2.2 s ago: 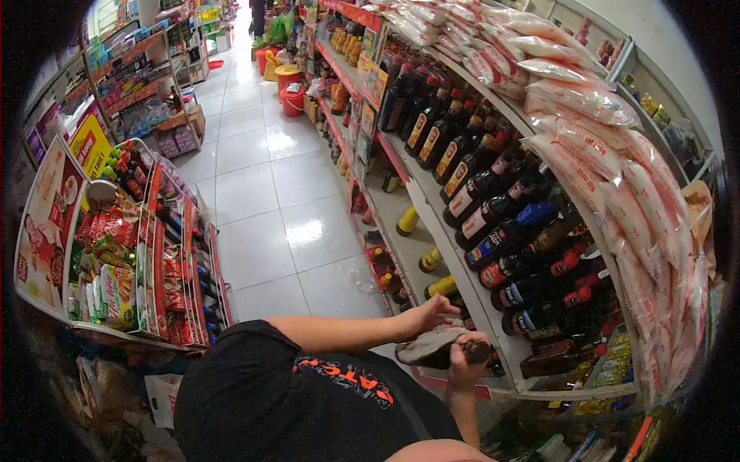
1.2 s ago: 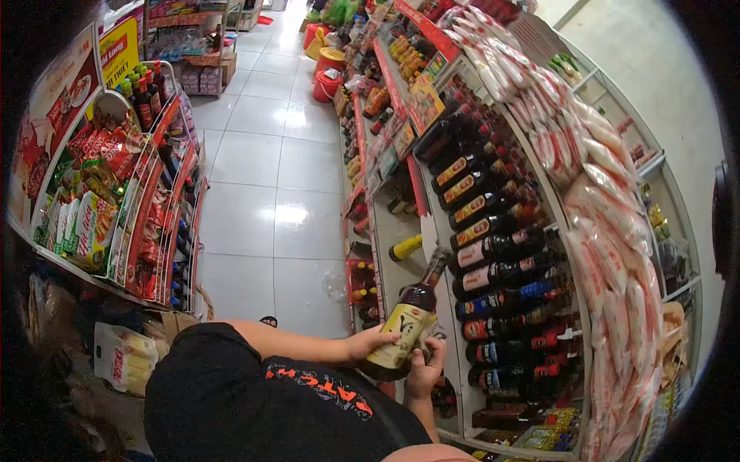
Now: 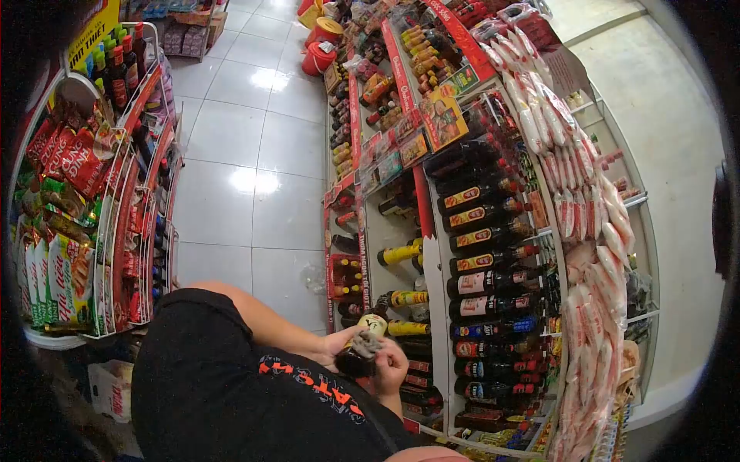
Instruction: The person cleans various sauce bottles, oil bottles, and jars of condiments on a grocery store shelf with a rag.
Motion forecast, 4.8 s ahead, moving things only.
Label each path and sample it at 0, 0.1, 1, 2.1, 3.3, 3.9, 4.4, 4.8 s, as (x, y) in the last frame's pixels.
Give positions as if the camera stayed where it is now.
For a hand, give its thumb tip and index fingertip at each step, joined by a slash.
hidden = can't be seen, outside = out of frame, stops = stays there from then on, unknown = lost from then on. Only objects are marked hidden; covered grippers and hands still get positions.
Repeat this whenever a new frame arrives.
gray cleaning rag: (368, 345) (386, 331) (387, 322) (428, 316) (388, 365) (403, 393) (390, 387) (392, 392)
dark sauce bottle with pale yellow label and black cap: (363, 343) (366, 342) (425, 363) (478, 371) (467, 398) (485, 434) (514, 425) (506, 418)
left hand: (367, 327)/(379, 348) (369, 328)/(382, 350) (376, 367)/(398, 333) (425, 334)/(443, 316) (407, 359)/(408, 357) (416, 382)/(416, 378) (397, 368)/(398, 362) (397, 374)/(398, 368)
right hand: (377, 352)/(378, 353) (393, 339)/(393, 339) (465, 353)/(467, 333) (453, 376)/(467, 364) (466, 399)/(483, 397) (486, 433)/(497, 433) (511, 412)/(512, 413) (516, 402)/(519, 407)

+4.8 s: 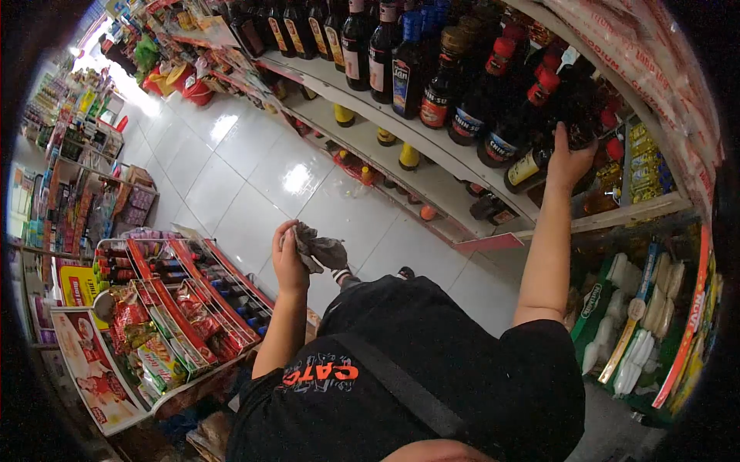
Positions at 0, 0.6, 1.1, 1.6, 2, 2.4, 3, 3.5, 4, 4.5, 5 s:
gray cleaning rag: (319, 248) (319, 236) (313, 228) (307, 239) (314, 243) (315, 248) (352, 227) (356, 225) (307, 226) (266, 199) (230, 174)
dark sauce bottle with pale yellow label and black cap: (535, 163) (530, 157) (498, 170) (498, 170) (498, 170) (498, 170) (498, 170) (498, 170) (498, 170) (498, 170) hidden
Chin-Su fish sauce bottle with red cap: (510, 132) (510, 132) (510, 132) (505, 136) (501, 136) (488, 163) (373, 234) (349, 253) (331, 234) (279, 221) (250, 210)
left hand: (289, 231)/(296, 222) (292, 215)/(300, 206) (291, 208)/(298, 200) (286, 219)/(293, 212) (293, 221)/(302, 214) (297, 227)/(307, 220) (345, 218)/(359, 208) (360, 225)/(367, 209) (331, 225)/(340, 210) (264, 217)/(277, 210) (217, 214)/(241, 198)
right hand: (562, 122)/(582, 125) (568, 119)/(597, 118) (530, 80)/(572, 75) (528, 78)/(558, 70) (505, 91)/(519, 86) (497, 132)/(509, 131) (360, 202)/(369, 196) (331, 251)/(337, 241) (276, 252)/(247, 230) (251, 226)/(218, 208) (221, 195)/(220, 189)

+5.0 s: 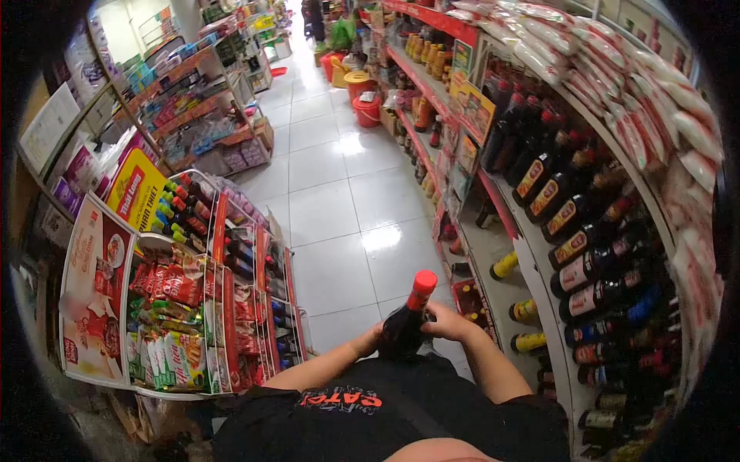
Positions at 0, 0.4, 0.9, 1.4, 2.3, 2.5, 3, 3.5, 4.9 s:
gray cleaning rag: (424, 298) (411, 258) (396, 167) (388, 134) (361, 145) (359, 154) (377, 155) hidden (372, 220)
Chin-Su fish sauce bottle with red cap: (404, 327) (387, 274) (348, 199) (380, 204) (263, 186) (273, 211) (288, 188) (357, 198) (409, 177)
left hand: (389, 328)/(409, 316) (390, 300)/(382, 270) (377, 210)/(382, 201) (370, 200)/(394, 191) (287, 167)/(308, 130) (296, 161)/(304, 141) (309, 174)/(320, 140) (373, 179)/(374, 164) (370, 238)/(370, 228)
right hand: (417, 325)/(410, 309) (402, 256)/(401, 256) (412, 215)/(407, 199) (392, 158)/(387, 137) (364, 165)/(362, 141) (362, 155)/(350, 153) (371, 164)/(373, 149) (371, 160)/(358, 157) (428, 125)/(429, 124)

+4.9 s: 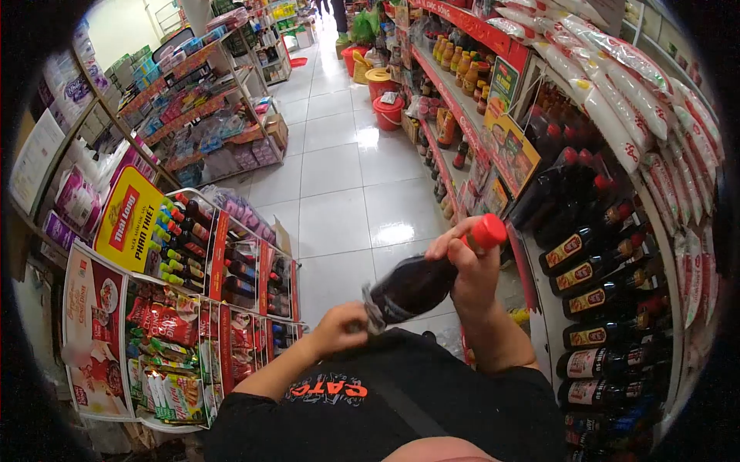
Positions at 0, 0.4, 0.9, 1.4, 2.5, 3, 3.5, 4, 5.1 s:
gray cleaning rag: (370, 314) (365, 292) (383, 265) hidden (423, 322) (463, 304) (510, 331) (517, 329) (500, 326)
Chin-Su fish sauce bottle with red cap: (419, 284) (391, 287) (397, 321) (442, 305) (462, 368) outside outside outside outside
left hand: (366, 334)/(367, 325) (370, 307)/(352, 293) (387, 271)/(390, 260) (448, 295)/(452, 293) (430, 308)/(432, 314) (466, 290)/(466, 298) (518, 323)/(513, 325) (524, 313)/(522, 322) (506, 311)/(502, 320)
right hand: (454, 240)/(455, 234) (375, 286)/(385, 273) (396, 337)/(399, 307) (469, 317)/(474, 297) (478, 362)/(483, 362) unknown

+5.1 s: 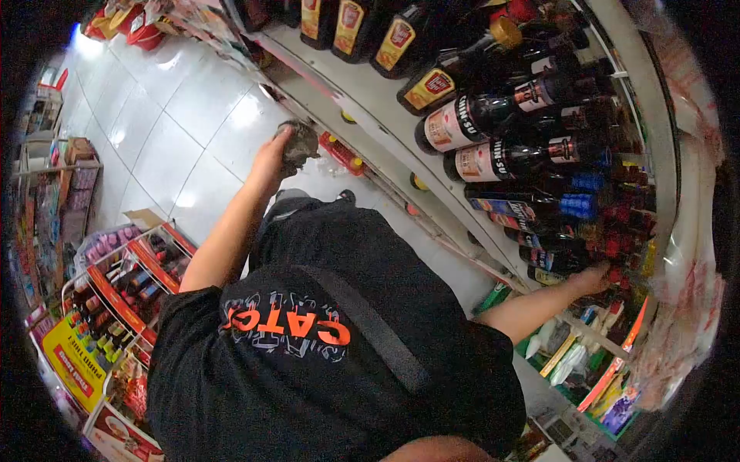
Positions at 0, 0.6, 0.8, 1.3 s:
gray cleaning rag: (298, 144) (273, 153) (239, 154) (243, 170)
left hand: (287, 127)/(299, 136) (263, 135)/(278, 142) (224, 136)/(245, 140) (221, 153)/(242, 159)
right hand: (608, 262)/(609, 267) (596, 271)/(605, 291) (588, 289)/(594, 305) (249, 184)/(247, 153)

